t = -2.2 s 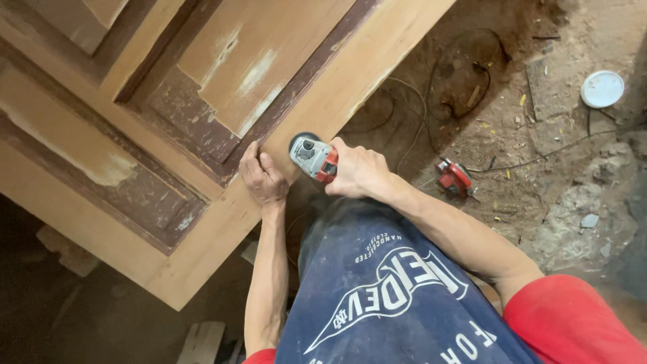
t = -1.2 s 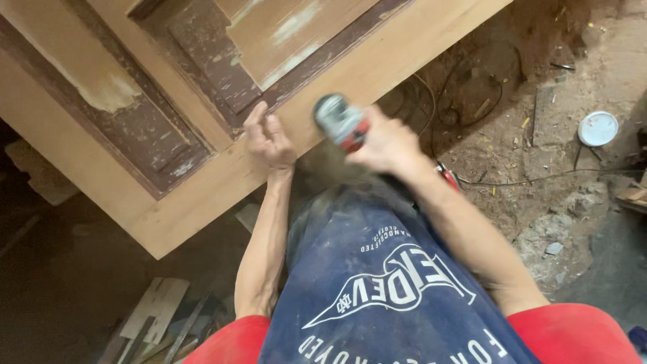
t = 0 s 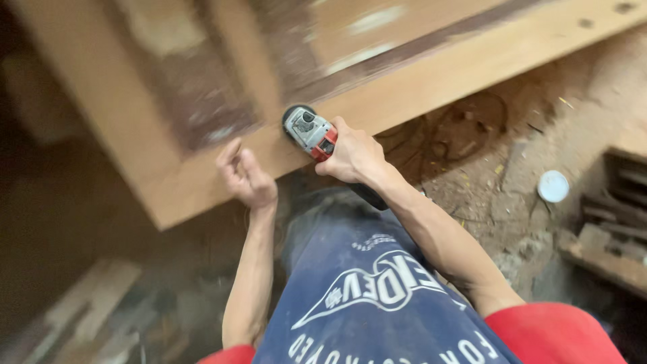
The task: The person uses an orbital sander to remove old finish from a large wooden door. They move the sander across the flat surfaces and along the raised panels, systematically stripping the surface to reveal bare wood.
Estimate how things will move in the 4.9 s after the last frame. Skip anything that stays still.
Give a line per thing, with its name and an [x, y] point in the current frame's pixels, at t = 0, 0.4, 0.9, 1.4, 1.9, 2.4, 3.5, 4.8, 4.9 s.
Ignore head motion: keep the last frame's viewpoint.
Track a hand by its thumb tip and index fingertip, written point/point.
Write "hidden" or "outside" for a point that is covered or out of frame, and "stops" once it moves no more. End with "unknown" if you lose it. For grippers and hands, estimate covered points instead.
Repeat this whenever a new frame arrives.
red and grey corded sander: [326, 147] [427, 117] [599, 54] [567, 74] [465, 97] [537, 63] [462, 85] [633, 38] [594, 44]
left hand: [247, 152]/[237, 142] [358, 133]/[349, 121] [431, 83]/[420, 67] [425, 77]/[420, 60] [386, 69]/[379, 57] [401, 64]/[391, 53] [396, 76]/[391, 66] [529, 37]/[527, 19] [511, 39]/[509, 21]
right hand: [319, 170]/[333, 131] [421, 138]/[434, 107] [580, 67]/[593, 41] [552, 88]/[570, 64] [469, 116]/[479, 84] [519, 79]/[536, 55] [464, 107]/[470, 68] [624, 54]/[634, 29] [594, 62]/[597, 35]

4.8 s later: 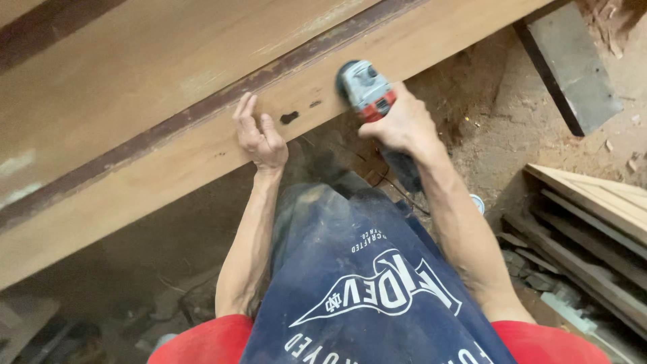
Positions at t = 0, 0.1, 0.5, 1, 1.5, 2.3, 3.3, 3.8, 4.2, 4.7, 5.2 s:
red and grey corded sander: [379, 109] [332, 122] [338, 98] [349, 74] [416, 63] outside outside outside outside [588, 30] outside
left hand: [266, 116]/[254, 98] [243, 121]/[231, 104] [231, 122]/[215, 109] [244, 102]/[225, 88] [335, 73]/[315, 49] [419, 33]/[405, 5] [434, 24]/outside [486, 4]/outside [483, 4]/outside outside outside
right hand: [363, 132]/[389, 95] [325, 147]/[343, 106] [324, 125]/[343, 84] [328, 100]/[348, 58] [404, 88]/[431, 50] outside [520, 21]/outside outside outside [568, 42]/[594, 25] outside

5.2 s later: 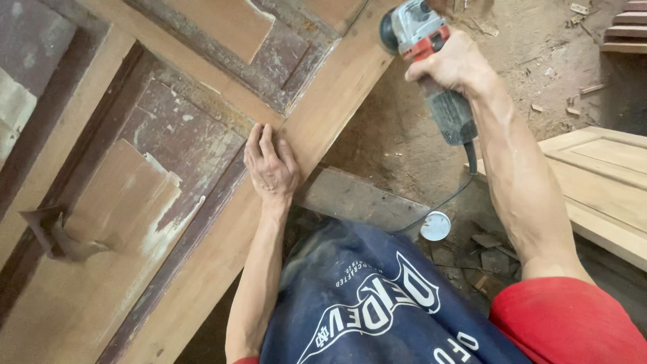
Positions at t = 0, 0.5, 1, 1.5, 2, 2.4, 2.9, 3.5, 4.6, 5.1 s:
red and grey corded sander: [433, 61] [366, 136] [433, 52] [403, 55] [323, 213] [371, 153] [299, 219] [324, 163] [348, 136] [351, 112]
left hand: [282, 142]/[267, 127] [295, 146]/[277, 124] [303, 151]/[286, 127] [296, 145]/[282, 123] [237, 207]/[227, 196] [240, 204]/[229, 196] [215, 229]/[204, 222] [217, 225]/[204, 219] [242, 202]/[217, 196] [231, 201]/[208, 194]
right hand: [411, 79]/[422, 54] [358, 161]/[375, 123] [407, 62]/[416, 47] [382, 71]/[389, 52] [321, 237]/[324, 188] [354, 172]/[365, 135] [297, 246]/[300, 201] [309, 188]/[315, 150] [336, 162]/[356, 121] [335, 133]/[341, 103]

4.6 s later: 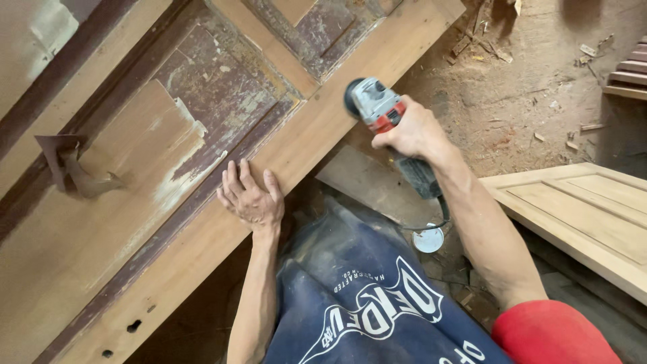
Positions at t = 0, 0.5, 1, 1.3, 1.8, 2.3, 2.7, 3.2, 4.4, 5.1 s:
red and grey corded sander: [390, 123] [402, 99] [197, 225] [84, 308] [79, 288] [55, 340] outside outside outside outside
left hand: [268, 171]/[243, 160] [256, 168]/[234, 157] [149, 255]/[113, 263] [84, 319]/[54, 330] [71, 331]/[39, 341] [44, 360]/outside outside outside outside outside
right hand: [376, 144]/[397, 112] [383, 116]/[392, 91] [196, 251]/[195, 218] [91, 335]/[87, 287] [85, 312]/[83, 282] [70, 360]/[65, 333] outside outside outside outside

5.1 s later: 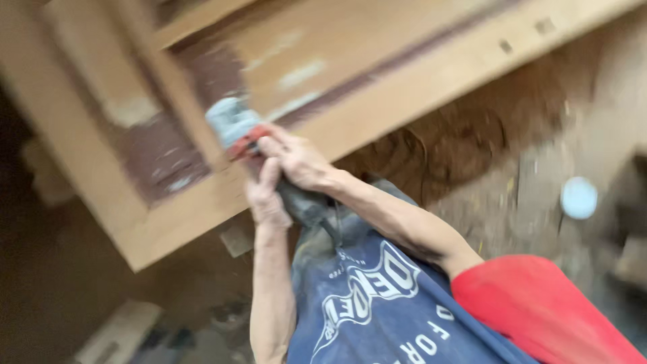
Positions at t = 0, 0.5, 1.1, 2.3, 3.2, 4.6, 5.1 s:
red and grey corded sander: [261, 154] [365, 86] [271, 61] [200, 45] [214, 84] [219, 83] [219, 92]
left hand: [273, 162]/[256, 139] [375, 92]/[372, 68] [291, 66]/[277, 40] [246, 72]/[170, 62] [284, 88]/[232, 104] unknown
right hand: [261, 144]/[248, 135] [440, 205]/[443, 205] outside [198, 8]/[198, 33] [218, 106]/[203, 78] [230, 108]/[211, 74] [230, 114]/[212, 82]

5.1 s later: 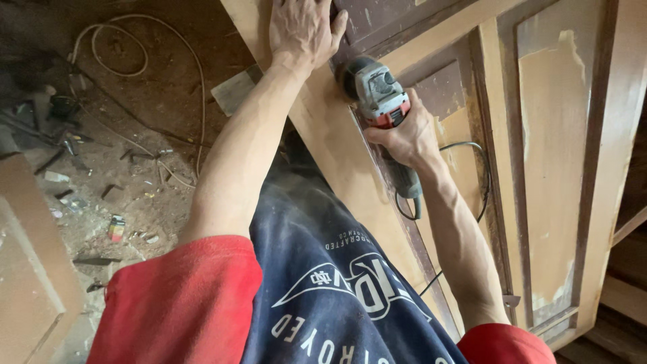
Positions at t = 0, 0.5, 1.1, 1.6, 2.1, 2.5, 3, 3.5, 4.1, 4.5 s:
red and grey corded sander: [389, 116] [382, 122] [451, 60] [523, 14] [415, 81] [480, 34] outside [509, 19] outside outside
right hand: [370, 133]/[395, 103] [367, 137]/[394, 99] [427, 72]/[451, 45] [497, 20]/outside [402, 99]/[425, 55] [457, 47]/[486, 16] outside [484, 33]/[512, 1] outside outside

